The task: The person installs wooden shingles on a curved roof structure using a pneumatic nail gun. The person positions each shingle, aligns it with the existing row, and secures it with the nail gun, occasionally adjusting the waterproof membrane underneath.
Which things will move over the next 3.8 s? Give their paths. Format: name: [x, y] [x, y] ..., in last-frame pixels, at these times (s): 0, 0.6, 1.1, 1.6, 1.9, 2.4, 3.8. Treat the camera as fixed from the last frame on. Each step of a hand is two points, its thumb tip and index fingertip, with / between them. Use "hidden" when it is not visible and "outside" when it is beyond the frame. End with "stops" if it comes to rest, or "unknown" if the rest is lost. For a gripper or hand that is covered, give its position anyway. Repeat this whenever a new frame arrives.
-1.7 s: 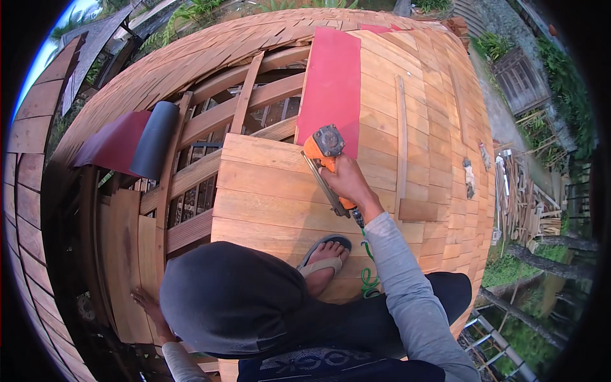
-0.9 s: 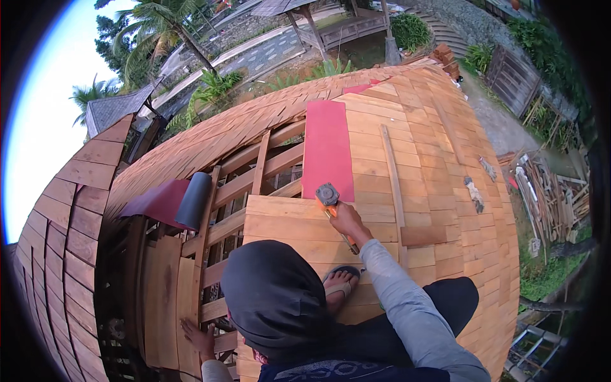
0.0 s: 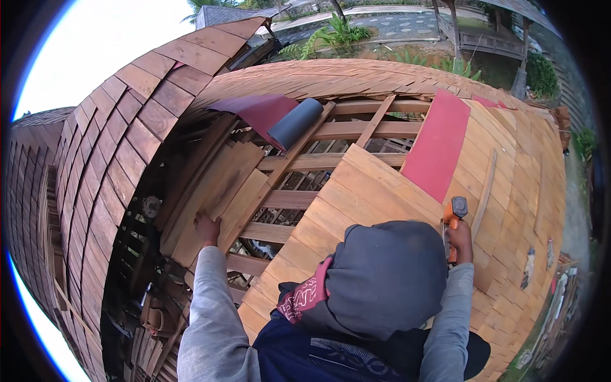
orange pneumatic nail gun: [454, 222] [450, 226] [494, 252] [516, 261] [502, 255] [458, 221] [438, 163]
wooden shingle with dark streak: [215, 201] [221, 140] [405, 169] [417, 185] [417, 186] [413, 185] [405, 178]
left hand: [219, 218]/[201, 208] [208, 166]/[198, 166] [414, 160]/[407, 154] [419, 178]/[416, 172] [419, 182]/[417, 176] [419, 182]/[422, 173] [422, 209]/[424, 187]
right hand: [448, 229]/[450, 225] [445, 233]/[447, 228] [489, 249]/[493, 251] [510, 255]/[512, 260] [496, 251]/[498, 258] [452, 223]/[457, 225] [434, 169]/[436, 169]

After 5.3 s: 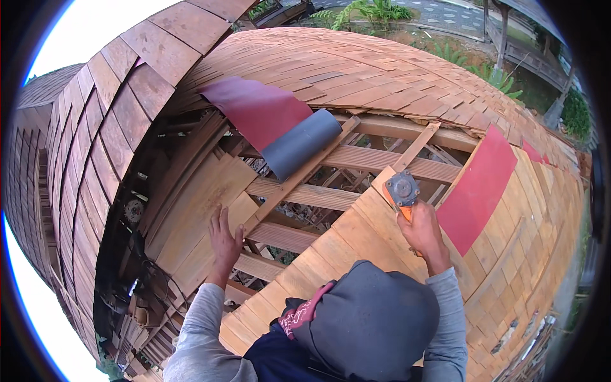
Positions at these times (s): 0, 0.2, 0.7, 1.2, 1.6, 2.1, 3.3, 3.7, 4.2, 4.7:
orange pneumatic nail gun: [403, 199] [450, 245] [486, 337] [503, 340] [497, 357] [500, 339] [478, 270] [472, 224] [425, 174] [454, 224]
wooden shingle with speckled patch: [205, 212] [204, 212] [207, 212] [413, 186] [439, 216] [439, 217] [429, 214] [431, 220] stops
left hand: [242, 228]/[228, 211] [212, 220]/[193, 204] [201, 210]/[192, 205] [425, 185]/[423, 171] [459, 226]/[458, 220] [464, 232]/[462, 228] [445, 231]/[452, 221] [394, 239]/[400, 220] [343, 267]/[342, 243] [316, 249]/[306, 225]
right hand: [402, 214]/[407, 205] [444, 260]/[446, 252] [479, 341]/[485, 337] [494, 346]/[500, 341] [486, 364]/[488, 363] [490, 345]/[495, 343] [473, 267]/[472, 270] [463, 228]/[467, 224] [419, 182]/[423, 178] [446, 233]/[449, 232]

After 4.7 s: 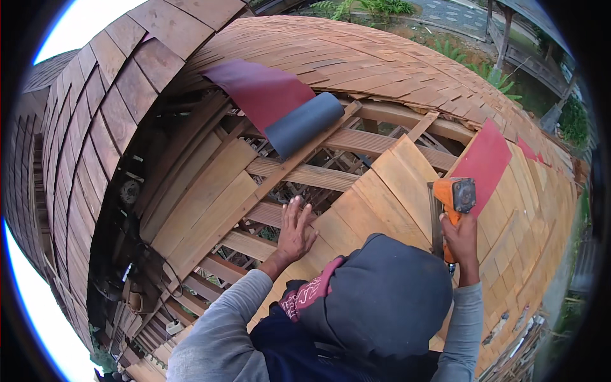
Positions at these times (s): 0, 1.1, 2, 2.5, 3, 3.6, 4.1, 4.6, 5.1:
orange pneumatic nail gun: [451, 208] [490, 313] [473, 354] [483, 328] [495, 279] [484, 242] [479, 205] [436, 145] [458, 180]
plain wooden shingle: [203, 198] [197, 165] [449, 191] [451, 191] [449, 191] [442, 181] [463, 191] stops
left hand: [314, 230]/[305, 205] [186, 170]/[180, 163] [464, 195]/[463, 193] [465, 201]/[464, 196] [461, 203]/[463, 195] [462, 204]/[464, 198] [399, 220]/[405, 206] [367, 247]/[367, 228] [355, 227]/[355, 206]
right hand: [443, 217]/[445, 217] [480, 318]/[486, 313] [463, 358]/[466, 359] [473, 333]/[475, 334] [486, 280]/[487, 283] [477, 239]/[478, 244] [470, 206]/[472, 205] [430, 148]/[434, 151] [451, 186]/[455, 181]

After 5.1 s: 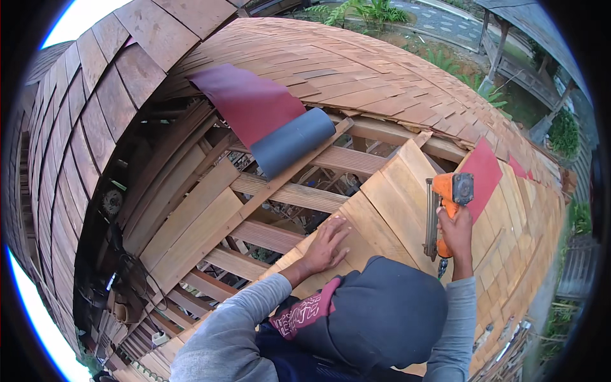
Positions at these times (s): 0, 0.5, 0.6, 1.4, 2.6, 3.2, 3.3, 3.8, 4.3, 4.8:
orange pneumatic nail gun: [449, 203] [480, 346] [478, 348] [478, 354] [474, 321] [460, 350] [460, 347] [475, 305] [476, 250] [479, 239]
wooden shingle with gray smudges: [189, 214] [189, 214] [189, 214] [190, 213] [464, 183] [452, 197] [452, 195] [452, 197] [450, 194] [449, 192]
left hand: [341, 247]/[342, 226] [197, 214]/[180, 204] [200, 204]/[180, 192] [186, 202]/[172, 191] [469, 170]/[467, 163] [463, 208]/[461, 200] [461, 211]/[461, 204] [464, 213]/[463, 207] [461, 209]/[461, 205] [461, 206]/[462, 204]
right hand: [441, 210]/[445, 204] [472, 345]/[475, 344] [470, 350]/[474, 348] [469, 356]/[475, 352] [461, 334]/[468, 328] [452, 348]/[453, 351] [453, 345]/[453, 348] [469, 305]/[470, 307] [473, 248]/[472, 251] [476, 239]/[475, 242]

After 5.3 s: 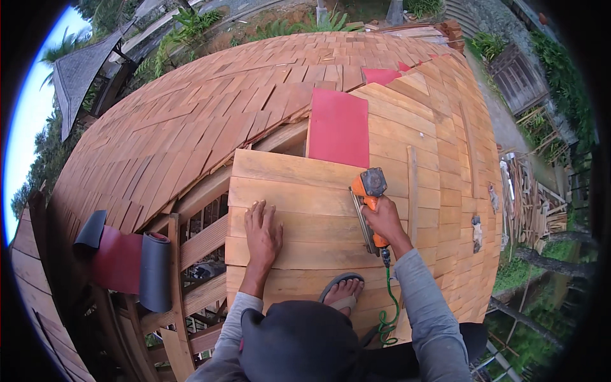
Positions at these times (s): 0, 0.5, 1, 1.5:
orange pneumatic nail gun: [369, 199] [271, 157] [248, 171] [332, 223]
left hand: [280, 225]/[273, 207] [264, 266]/[247, 251] [258, 266]/[230, 252] [246, 263]/[218, 247]
right hand: [361, 207]/[366, 201] [268, 169]/[275, 168] [254, 188]/[257, 175] [335, 239]/[346, 220]

